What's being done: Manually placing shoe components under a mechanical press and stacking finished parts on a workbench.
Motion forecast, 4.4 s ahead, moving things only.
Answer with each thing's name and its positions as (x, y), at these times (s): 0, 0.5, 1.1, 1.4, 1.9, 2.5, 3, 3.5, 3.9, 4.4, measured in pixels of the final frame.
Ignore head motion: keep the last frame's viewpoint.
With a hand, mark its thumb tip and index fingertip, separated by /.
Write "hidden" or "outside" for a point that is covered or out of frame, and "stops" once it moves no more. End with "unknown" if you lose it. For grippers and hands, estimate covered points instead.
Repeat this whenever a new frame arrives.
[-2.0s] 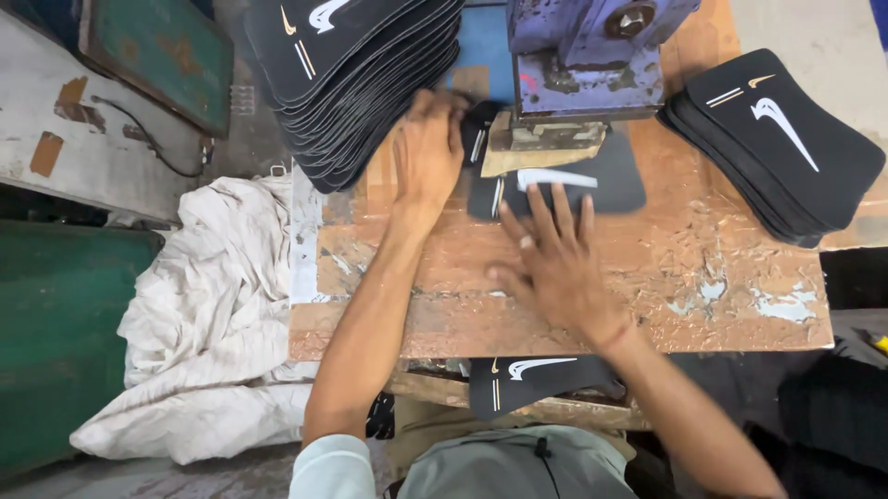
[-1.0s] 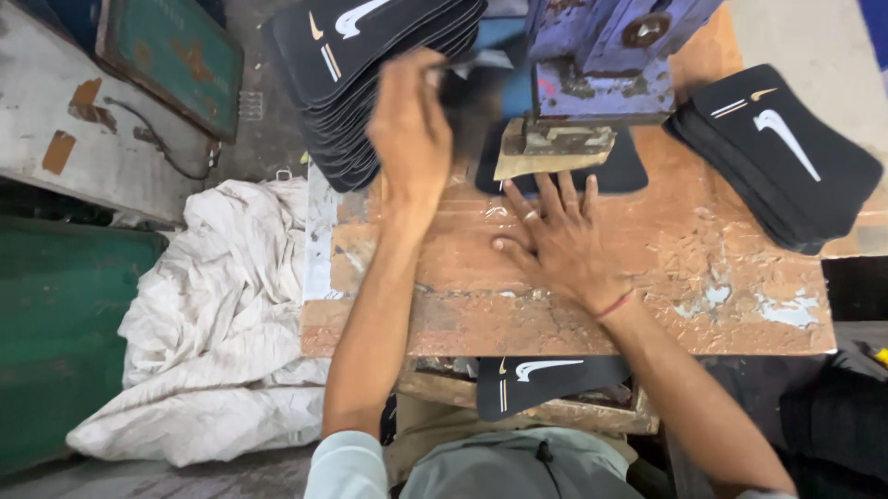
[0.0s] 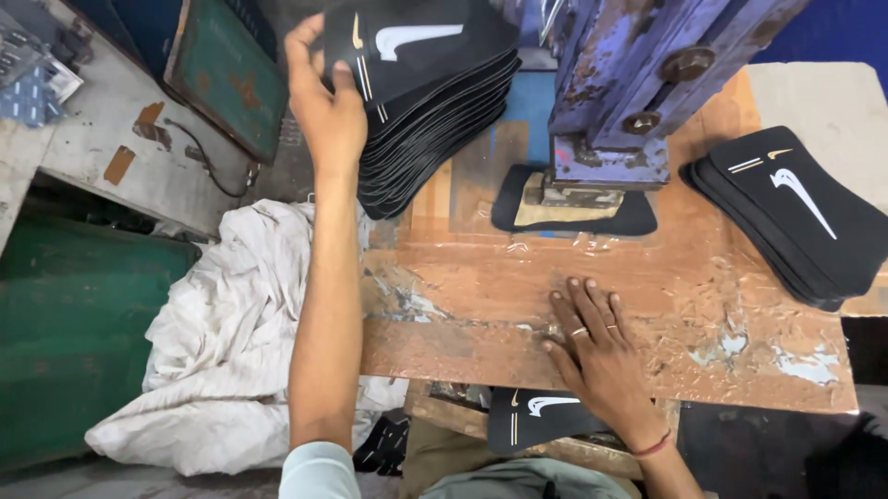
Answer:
black shoe upper with white logo: (413, 50) (431, 56) (408, 71) (408, 71) (408, 71) (408, 71) (408, 71) hidden hidden hidden
black shoe upper with white logo: (574, 205) (574, 205) (574, 205) (574, 205) (564, 200) (506, 105) (430, 90) (431, 92) (440, 56) (407, 69)
black shoe upper with white logo: (802, 205) (812, 199) (598, 303) (589, 298) (587, 291) (582, 217) (567, 211) stops
black shoe upper with white logo: hidden hidden (797, 208) (797, 208) (797, 208) (797, 208) (797, 208) (797, 208) (821, 209) (595, 293)
left hand: (337, 61)/(318, 17) (424, 135)/(391, 12) (481, 93)/(460, 37) (498, 139)/(495, 117) (499, 192)/(496, 165) (470, 121)/(474, 109) (351, 112)/(343, 101) (348, 122)/(332, 104) (358, 55)/(341, 26) (455, 130)/(453, 113)
right hand: (548, 344)/(557, 294) (725, 243)/(796, 203) (573, 327)/(593, 296) (571, 321)/(586, 291) (569, 318)/(584, 288) (504, 300)/(523, 238) (505, 296)/(520, 241) (535, 347)/(545, 300) (755, 231)/(831, 191) (556, 328)/(582, 282)

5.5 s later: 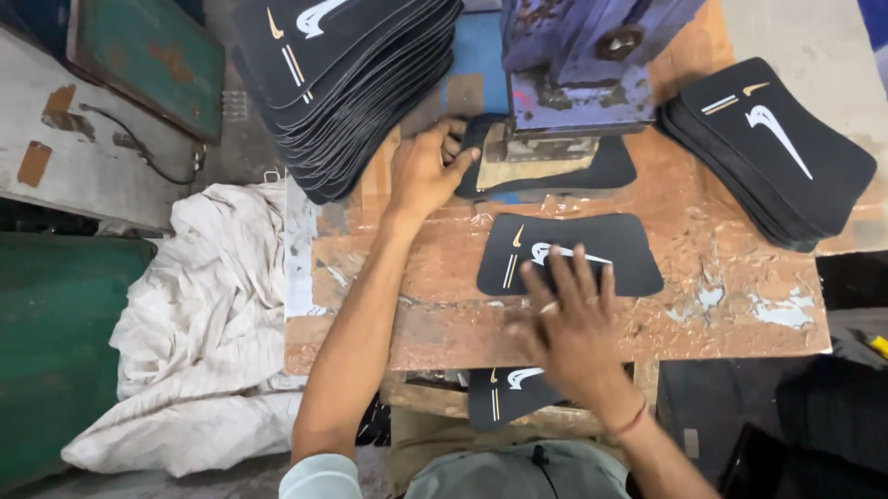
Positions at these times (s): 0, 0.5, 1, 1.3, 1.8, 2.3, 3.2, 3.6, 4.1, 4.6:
black shoe upper with white logo: (547, 157) (426, 72) (392, 66) (395, 58) (397, 2) (380, 11) (341, 31) stops
black shoe upper with white logo: (569, 256) (537, 166) (541, 172) (541, 172) (541, 172) (541, 172) (551, 166) (468, 96) (432, 63) (402, 56)
black shoe upper with white logo: (778, 143) (778, 143) (778, 143) (778, 143) (668, 177) (606, 267) (581, 266) (558, 176) stops
left hand: (473, 150)/(463, 126) (360, 90)/(358, 75) (312, 93)/(296, 75) (301, 92)/(283, 75) (345, 1)/outside unknown
right hand: (513, 323)/(529, 264) (473, 245)/(487, 184) (508, 327)/(519, 267) (529, 322)/(538, 269) (673, 226)/(680, 183) (554, 293)/(571, 259) (533, 323)/(549, 270) (495, 274)/(505, 207) (504, 287)/(513, 226) (535, 320)/(539, 269)

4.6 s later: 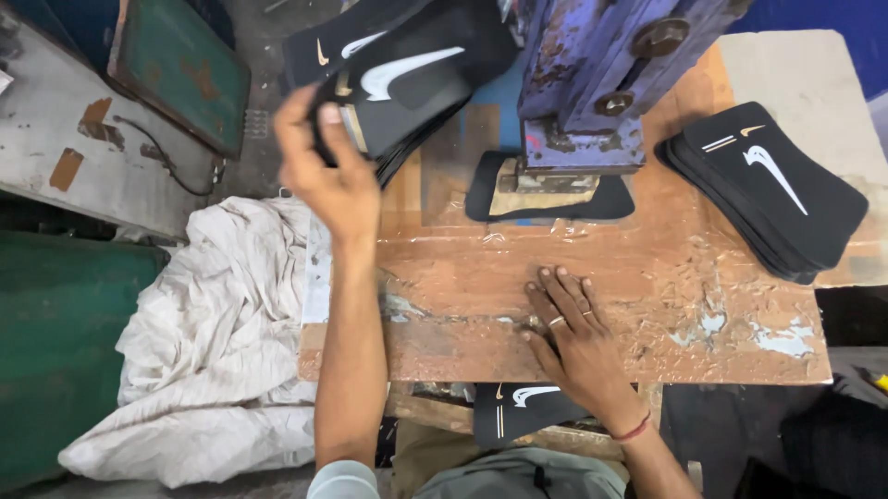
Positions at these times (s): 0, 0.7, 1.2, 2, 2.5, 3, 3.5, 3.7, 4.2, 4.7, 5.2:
black shoe upper with white logo: (409, 78) (368, 47) (368, 47) (368, 47) (368, 47) (368, 47) hidden hidden hidden hidden hidden
black shoe upper with white logo: (549, 189) (549, 189) (549, 189) (499, 142) (431, 83) (426, 84) (376, 30) (371, 45) stops
black shoe upper with white logo: (774, 180) (595, 279) (583, 271) (565, 264) (547, 182) (546, 187) (546, 187) (546, 187) (546, 187) (546, 187) (540, 176)
black shoe upper with white logo: hidden (764, 176) (764, 176) (764, 176) (764, 176) (764, 176) (764, 174) (705, 194) (568, 278) stops
left hand: (320, 102)/(306, 84) (385, 79)/(370, 48) (460, 129)/(455, 104) (470, 143)/(465, 121) (360, 103)/(354, 86) (348, 109)/(336, 88) (295, 51)/outside (323, 54)/outside (449, 121)/(443, 101) (469, 164)/(464, 141) (478, 160)/(471, 140)
right hand: (530, 332)/(535, 282) (563, 318)/(585, 273) (557, 300)/(571, 266) (496, 353)/(512, 286) (481, 264)/(495, 208) (521, 331)/(528, 283) (681, 234)/(738, 197) (704, 227)/(731, 187) (552, 302)/(566, 269) (553, 300)/(566, 268) (488, 366)/(507, 301)

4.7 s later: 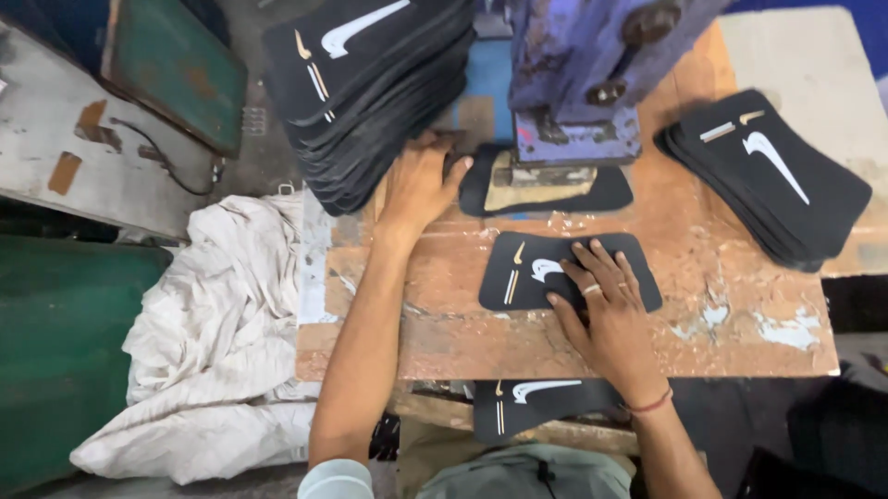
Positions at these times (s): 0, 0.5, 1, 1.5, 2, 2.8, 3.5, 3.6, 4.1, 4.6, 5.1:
black shoe upper with white logo: (545, 183) (540, 170) (418, 83) (417, 82) (366, 25) (344, 58) stops
black shoe upper with white logo: (569, 272) (563, 276) (538, 181) (544, 188) (544, 188) (544, 188) (544, 188) (545, 185) (454, 96) (425, 85) (400, 72)
black shoe upper with white logo: (776, 168) (776, 168) (776, 168) (776, 168) (776, 168) (570, 280) (567, 277) (569, 278) (546, 180) stops
left hand: (466, 159)/(461, 136) (476, 155)/(469, 134) (349, 95)/(344, 78) (339, 103)/(326, 82) (277, 40)/outside (428, 107)/(421, 85) (476, 174)/(468, 147) (481, 177)/(472, 149) (407, 103)/(408, 88) (348, 92)/(340, 71) (313, 96)/(299, 75)
right hand: (553, 298)/(567, 265) (488, 366)/(506, 299) (468, 263)/(486, 202) (517, 336)/(524, 281) (586, 303)/(603, 249) (550, 302)/(564, 273) (549, 298)/(561, 269) (540, 315)/(553, 279) (484, 265)/(497, 203) (501, 307)/(509, 246) (522, 332)/(526, 284)

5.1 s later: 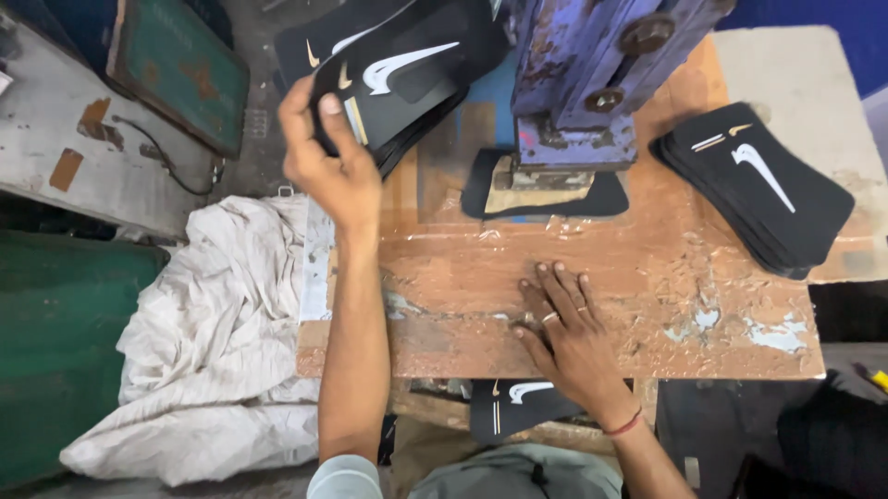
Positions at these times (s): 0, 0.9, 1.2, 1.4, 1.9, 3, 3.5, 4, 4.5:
black shoe upper with white logo: (408, 72) (376, 40) (376, 40) (376, 40) (376, 40) (376, 40) hidden hidden hidden
black shoe upper with white logo: (544, 187) (544, 187) (544, 187) (544, 187) (543, 177) (459, 96) (368, 29) (377, 37) (377, 37)
black shoe upper with white logo: (762, 177) (580, 276) (577, 268) (578, 268) (569, 267) (548, 188) stops
black shoe upper with white logo: hidden (767, 178) (767, 178) (767, 178) (767, 178) (767, 178) (767, 178) (611, 272) (593, 272)
left hand: (322, 96)/(308, 75) (417, 74)/(408, 49) (454, 124)/(455, 106) (462, 144)/(459, 123) (481, 172)/(474, 147) (388, 102)/(382, 82) (286, 52)/(260, 20) (342, 72)/(314, 33) (451, 132)/(447, 113)
right hand: (520, 330)/(525, 282) (556, 314)/(578, 273) (552, 298)/(566, 265) (553, 298)/(568, 265) (508, 340)/(523, 285) (519, 337)/(527, 282) (621, 279)/(644, 234) (594, 308)/(614, 268) (569, 300)/(583, 266)

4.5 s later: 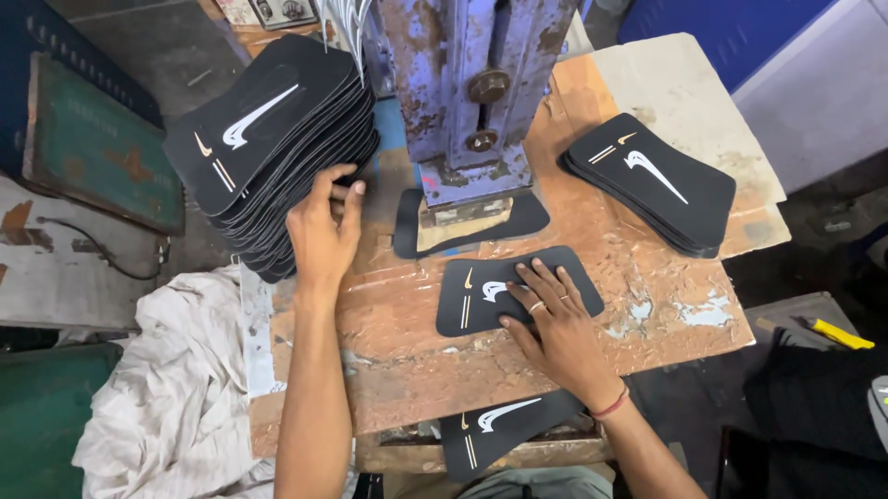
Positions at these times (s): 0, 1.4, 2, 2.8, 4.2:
black shoe upper with white logo: (470, 222) (313, 150) (235, 123) (262, 111) (284, 121)
black shoe upper with white logo: (519, 291) (457, 211) (458, 219) stops
black shoe upper with white logo: (653, 177) (653, 177) (653, 177) (653, 177) (637, 167)
left hand: (359, 184)/(351, 167) (238, 173)/(225, 153) (139, 159)/(133, 135) (183, 151)/(166, 114) (301, 183)/(229, 94)
right hand: (505, 321)/(511, 286) (407, 297)/(410, 241) (480, 339)/(477, 306) (481, 342)/(480, 313) (609, 205)/(651, 160)

